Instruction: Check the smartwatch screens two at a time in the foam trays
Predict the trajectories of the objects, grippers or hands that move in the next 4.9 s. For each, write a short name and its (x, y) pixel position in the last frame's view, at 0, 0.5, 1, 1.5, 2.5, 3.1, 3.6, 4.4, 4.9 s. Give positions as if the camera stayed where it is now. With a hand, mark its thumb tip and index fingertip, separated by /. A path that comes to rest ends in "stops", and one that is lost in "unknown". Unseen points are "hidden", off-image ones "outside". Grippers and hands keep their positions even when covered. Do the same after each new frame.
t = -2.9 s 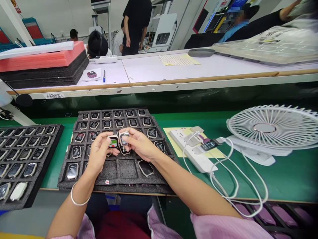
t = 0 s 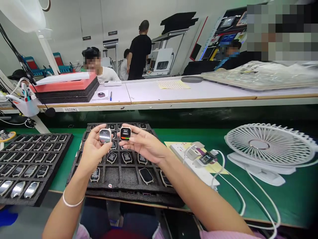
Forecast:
silver smartwatch: (105, 135) (114, 134) (115, 136) (116, 138) (115, 139) (115, 138) (116, 139) (117, 139) (118, 141)
left hand: (114, 141)/(105, 125) (118, 140)/(112, 124) (114, 138)/(114, 128) (116, 142)/(115, 130) (119, 145)/(115, 131) (119, 145)/(115, 132) (119, 145)/(116, 132) (119, 145)/(116, 133) (118, 143)/(118, 134)
right hand: (127, 139)/(122, 126) (128, 129)/(124, 128) (127, 141)/(124, 130) (127, 143)/(123, 131) (127, 145)/(123, 132) (125, 144)/(123, 132) (125, 144)/(123, 132) (126, 143)/(124, 132) (125, 141)/(124, 134)

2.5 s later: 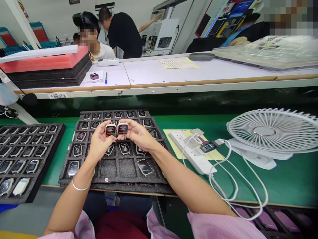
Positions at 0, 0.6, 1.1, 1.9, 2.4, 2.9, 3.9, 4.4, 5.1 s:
silver smartwatch: (111, 130) (110, 130) (111, 130) (113, 130) (114, 132) (112, 131) (91, 38) (94, 11) (110, 134)
silver smartwatch: (123, 129) (122, 129) (124, 129) (124, 128) (125, 130) (124, 128) (122, 28) outside (122, 134)
left hand: (115, 137)/(110, 121) (115, 137)/(110, 122) (115, 137)/(111, 123) (116, 137)/(112, 123) (114, 135)/(113, 124) (110, 135)/(111, 123) (103, 55)/(86, 0) (115, 29)/outside (116, 138)/(111, 124)
right hand: (124, 137)/(119, 122) (122, 136)/(119, 122) (122, 136)/(120, 122) (123, 134)/(121, 123) (122, 133)/(121, 124) (122, 133)/(120, 123) (126, 48)/(113, 2) (143, 11)/outside (124, 137)/(119, 126)

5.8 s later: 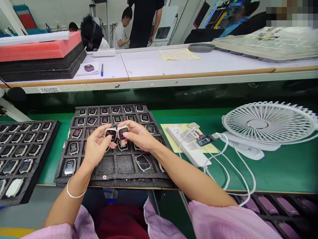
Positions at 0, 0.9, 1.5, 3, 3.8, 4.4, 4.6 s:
silver smartwatch: (111, 134) (108, 132) (107, 136) (108, 164) stops
silver smartwatch: (123, 133) (124, 129) (125, 132) hidden (127, 163) stops
silver smartwatch: (143, 162) (143, 162) (143, 162) (149, 165) (102, 125) (104, 130) (104, 130)
silver smartwatch: (162, 166) hidden hidden (164, 164) (113, 125) (115, 128) (116, 129)
left hand: (114, 135)/(111, 125) (107, 133)/(106, 124) (113, 136)/(109, 127) (152, 168)/(147, 160) (110, 127)/(103, 119) (110, 131)/(105, 124) (110, 132)/(105, 124)
right hand: (123, 134)/(119, 127) (124, 135)/(120, 123) (122, 131)/(121, 126) (161, 163)/(164, 160) (116, 127)/(109, 120) (120, 130)/(112, 121) (121, 132)/(112, 123)

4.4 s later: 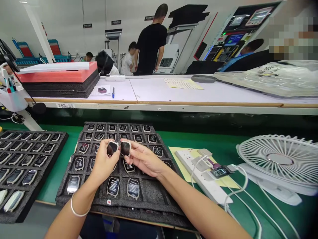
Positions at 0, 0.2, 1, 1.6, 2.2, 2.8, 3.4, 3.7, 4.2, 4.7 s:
silver smartwatch: (112, 148) (112, 148) (114, 148) (114, 148) (114, 148) (114, 149) (115, 149) (114, 149) (117, 147) (119, 148)
left hand: (118, 150)/(113, 142) (118, 150)/(113, 141) (119, 150)/(115, 141) (119, 150)/(115, 141) (119, 150)/(115, 141) (120, 150)/(116, 142) (120, 150)/(116, 141) (120, 151)/(116, 142) (116, 143)/(115, 137) (118, 150)/(117, 142)

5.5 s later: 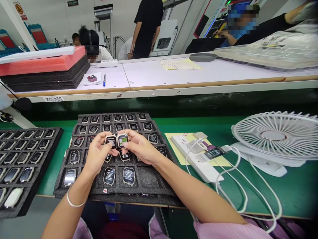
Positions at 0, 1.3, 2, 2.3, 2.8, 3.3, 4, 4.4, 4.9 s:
silver smartwatch: (123, 140) (125, 141) (124, 141) (123, 140) (128, 162) (212, 233) (126, 141) stops
right hand: (122, 145)/(119, 134) (121, 142)/(119, 136) (122, 144)/(119, 135) (123, 145)/(119, 134) (135, 181)/(122, 147) unknown

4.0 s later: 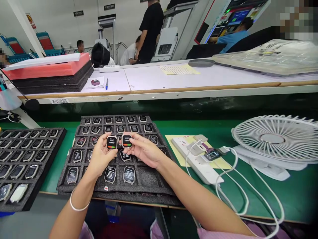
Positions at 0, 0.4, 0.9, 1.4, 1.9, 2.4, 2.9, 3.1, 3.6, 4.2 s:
silver smartwatch: (127, 141) (126, 141) (128, 142) (127, 127) (124, 138) stops
left hand: (120, 149)/(111, 134) (121, 149)/(111, 133) (119, 149)/(113, 137) (120, 150)/(113, 137) (117, 149)/(110, 136) (117, 148)/(110, 133) (117, 148)/(111, 136) (117, 147)/(111, 135) (115, 145)/(113, 138) (112, 145)/(111, 134)
right hand: (128, 139)/(123, 134) (128, 146)/(123, 133) (129, 148)/(124, 134) (127, 133)/(124, 121) (125, 145)/(121, 129) (126, 145)/(122, 132) (125, 145)/(122, 133) (125, 146)/(123, 133) (124, 141)/(123, 134) (124, 141)/(122, 133)

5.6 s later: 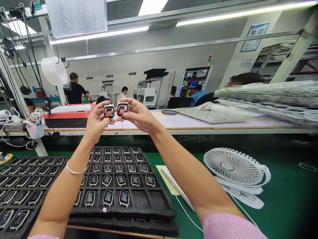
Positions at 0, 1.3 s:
silver smartwatch: (109, 112) (113, 162)
silver smartwatch: (122, 109) (123, 162)
left hand: (113, 119)/(109, 103) (117, 165)/(113, 156)
right hand: (123, 115)/(120, 102) (123, 165)/(121, 157)

